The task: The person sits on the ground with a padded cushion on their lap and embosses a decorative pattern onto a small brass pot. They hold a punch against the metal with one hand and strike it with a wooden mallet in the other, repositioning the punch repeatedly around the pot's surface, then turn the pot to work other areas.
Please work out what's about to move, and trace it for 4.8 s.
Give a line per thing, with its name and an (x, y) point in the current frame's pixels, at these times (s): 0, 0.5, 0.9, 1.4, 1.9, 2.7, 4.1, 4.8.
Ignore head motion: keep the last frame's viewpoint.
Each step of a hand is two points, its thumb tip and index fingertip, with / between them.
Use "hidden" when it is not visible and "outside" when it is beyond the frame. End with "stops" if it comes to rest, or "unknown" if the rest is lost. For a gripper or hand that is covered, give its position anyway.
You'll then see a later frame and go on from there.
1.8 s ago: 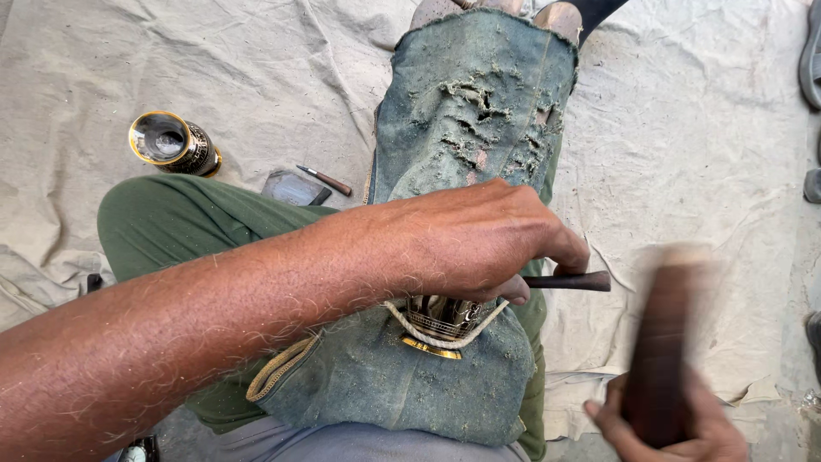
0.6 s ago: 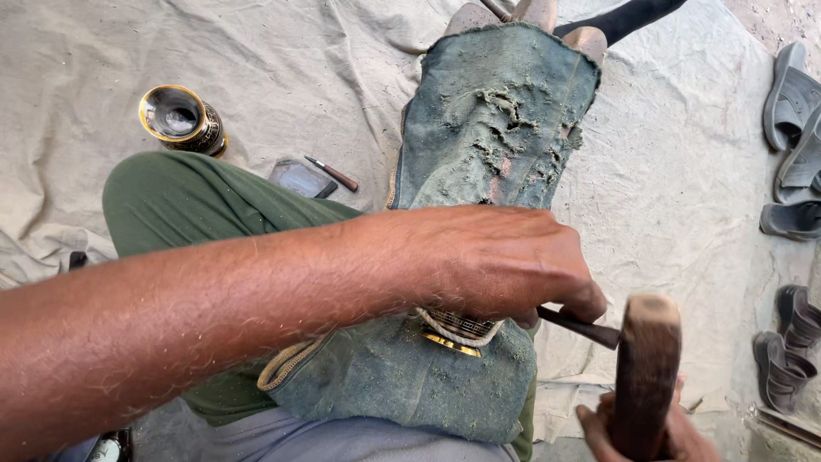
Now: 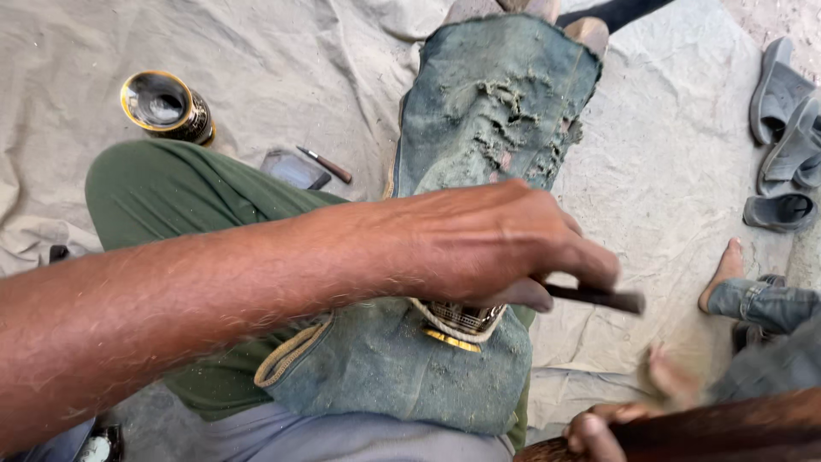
dark metal punch: (580, 294) (538, 284) (524, 261) (483, 244) (514, 253) (555, 304) (510, 266) (465, 259)
wooden mallet: (693, 435) (753, 352) (786, 250) (613, 214) (759, 155) (692, 372) (709, 240) (647, 212)
left hand: (549, 317)/(588, 302) (528, 310)/(582, 273) (515, 293)/(540, 243) (495, 273)/(487, 222) (517, 285)/(518, 235) (531, 317)/(582, 300) (510, 298)/(524, 247) (487, 283)/(469, 241)
right hand: (588, 404)/(596, 396) (655, 390)/(704, 345) (671, 341)/(690, 324) (663, 247)/(665, 182) (688, 272)/(720, 214) (602, 398)/(626, 387) (669, 325)/(691, 275) (693, 258)/(702, 217)

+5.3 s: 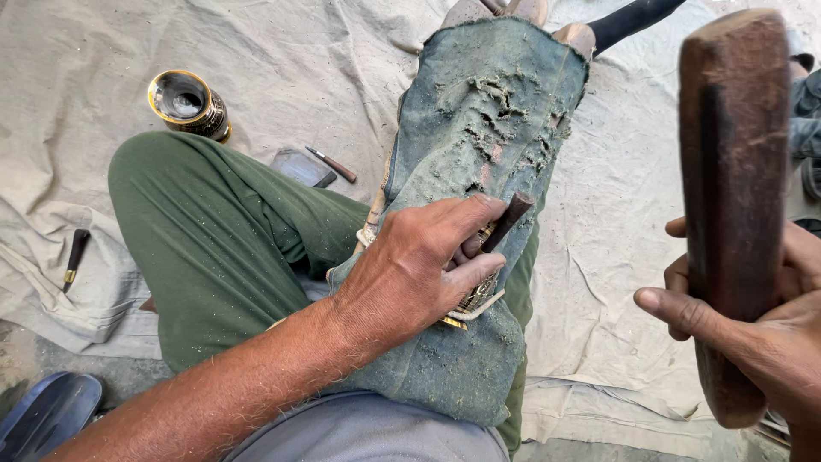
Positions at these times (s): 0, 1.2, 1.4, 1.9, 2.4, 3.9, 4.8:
dark metal punch: (500, 228) (526, 336) (542, 330) (507, 252) (492, 245) (358, 245) (493, 253)
wooden mallet: (734, 225) outside (619, 440) (717, 323) (729, 233) (549, 338) (633, 349)
left hand: (501, 267)/(503, 208) (512, 329)/(544, 351) (539, 324)/(575, 345) (502, 286)/(520, 237) (490, 277)/(498, 233) (390, 281)/(372, 243) (478, 290)/(508, 235)
right hand: (655, 299)/(693, 255) (549, 428)/(584, 426) (547, 412)/(577, 415) (650, 393)/(663, 357) (688, 346)/(722, 315) (507, 364)/(526, 339) (541, 391)/(569, 354)

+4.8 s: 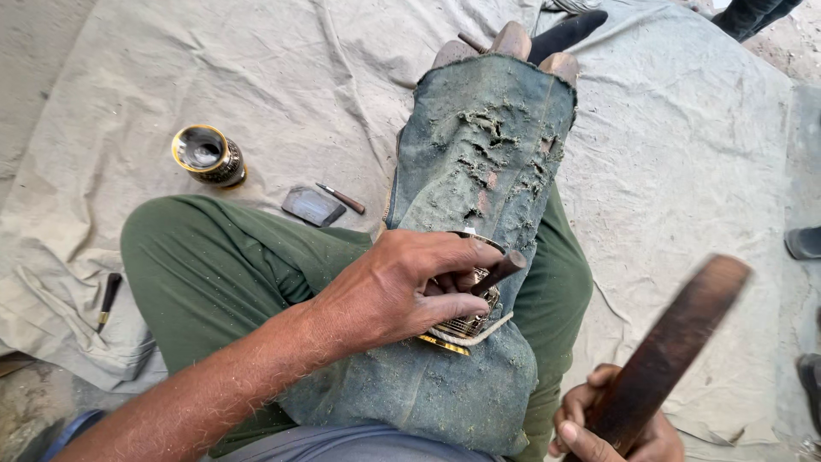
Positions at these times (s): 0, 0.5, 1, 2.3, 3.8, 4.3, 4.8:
dark metal punch: (494, 276) (512, 289) (476, 274) (428, 264) (443, 257) (526, 321) (532, 357)
wooden mallet: (657, 368) (785, 365) (726, 213) (543, 318) (564, 345) (662, 409) (630, 446)
small black patterned brass pot: (467, 308) (467, 308) (467, 308) (478, 298) (446, 308) stops
left hand: (481, 314)/(507, 258) (498, 317)/(536, 273) (479, 306)/(485, 257) (427, 300)/(427, 250) (455, 292)/(447, 252) (493, 342)/(555, 312) (526, 352)/(564, 365)
right hand: (563, 416)/(589, 376) (665, 384)/(706, 376) (672, 311)/(711, 303) (499, 345)/(502, 296) (532, 362)/(537, 326) (560, 421)/(594, 399) (568, 419)/(598, 420)

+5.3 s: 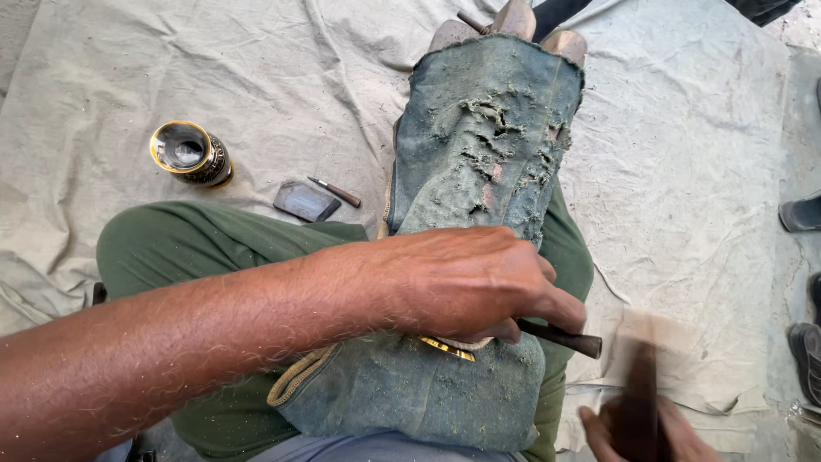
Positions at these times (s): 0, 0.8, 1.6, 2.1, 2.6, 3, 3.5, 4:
dark metal punch: (548, 332) (459, 267) (525, 288) (547, 327) (553, 378) (536, 344) (487, 360) hidden
wooden mallet: (639, 391) (787, 275) (649, 302) (684, 380) (656, 439) (653, 394) (569, 349) (569, 349)
left hand: (513, 353)/(579, 336) (484, 292)/(455, 262) (518, 319)/(535, 272) (525, 348)/(571, 321) (553, 364)/(544, 365) (515, 359)/(571, 352) (476, 358)/(491, 344) (473, 364)/(487, 342)
right hand: (587, 418)/(613, 418) (665, 335)/(702, 292) (677, 356)/(681, 308) (610, 396)/(628, 391) (594, 406)/(615, 417) (574, 404)/(604, 380) outside outside

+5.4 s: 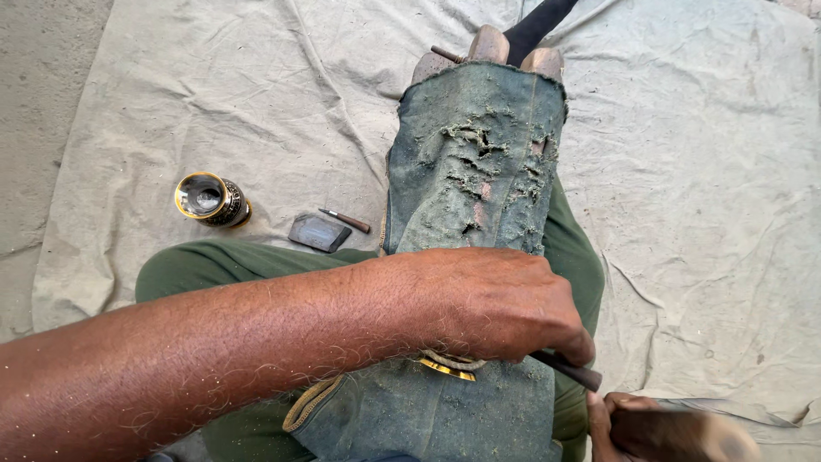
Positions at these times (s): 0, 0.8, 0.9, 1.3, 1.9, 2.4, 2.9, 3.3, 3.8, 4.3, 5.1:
dark metal punch: (554, 362) (545, 323) (541, 317) (494, 274) (482, 281) (519, 284) (539, 318) (531, 268) (525, 279) (554, 341) (521, 282)
wooden mallet: (673, 436) (738, 361) (695, 339) (753, 372) (688, 163) (676, 274) (670, 356) (705, 386) (694, 350) (727, 429) (744, 260)
left hand: (543, 349)/(587, 368) (521, 352)/(569, 316) (516, 346)/(563, 305) (505, 308)/(508, 256) (497, 306)/(484, 258) (516, 319)/(531, 267) (517, 349)/(553, 311) (526, 310)/(554, 259) (519, 316)/(557, 266) (519, 350)/(591, 339) (517, 312)/(537, 265)
right hand: (609, 405)/(626, 409) (651, 408)/(673, 397) (654, 402)/(676, 388) (699, 369)/(724, 345) (703, 285)/(702, 235) (686, 350)/(683, 308) (632, 395)/(660, 363) (595, 404)/(628, 380) (606, 392)/(635, 361) (620, 396)/(645, 388) (695, 345)/(713, 304)

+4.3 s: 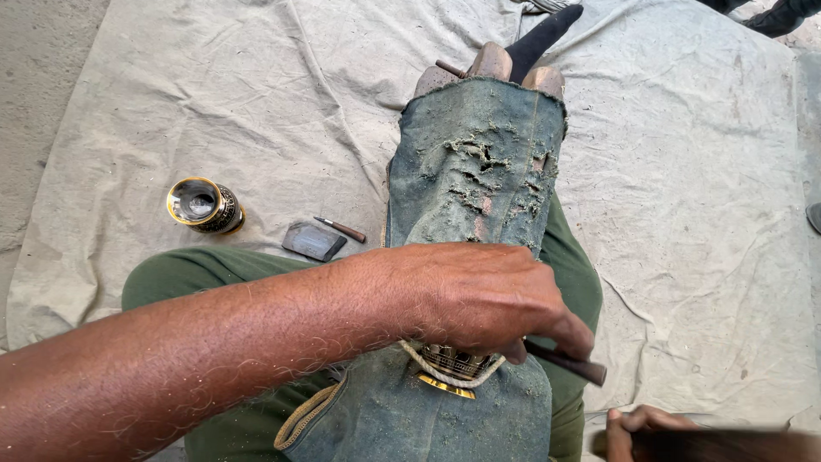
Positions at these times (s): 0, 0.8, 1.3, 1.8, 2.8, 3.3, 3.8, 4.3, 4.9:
dark metal punch: (554, 358) (523, 298) (469, 280) (487, 282) (528, 292) (534, 303) (512, 278) (472, 258) (520, 283)
wooden mallet: (718, 447) (749, 280) (703, 183) (644, 147) (730, 372) (770, 345) (700, 242) (636, 165) (801, 231)
left hand: (518, 367)/(592, 357) (518, 329)/(539, 281) (492, 303)/(464, 276) (502, 311)/(485, 263) (523, 326)/(560, 273) (517, 333)/(567, 286) (513, 313)/(534, 259) (493, 292)/(464, 258) (517, 315)/(529, 261)
right hand: (611, 411)/(636, 404) (687, 362)/(705, 321) (698, 292)/(709, 242) (680, 275)/(665, 229) (628, 402)/(656, 382) (667, 392)/(690, 356) (707, 321)/(720, 271) (704, 257)/(710, 213) (716, 329)/(731, 287)

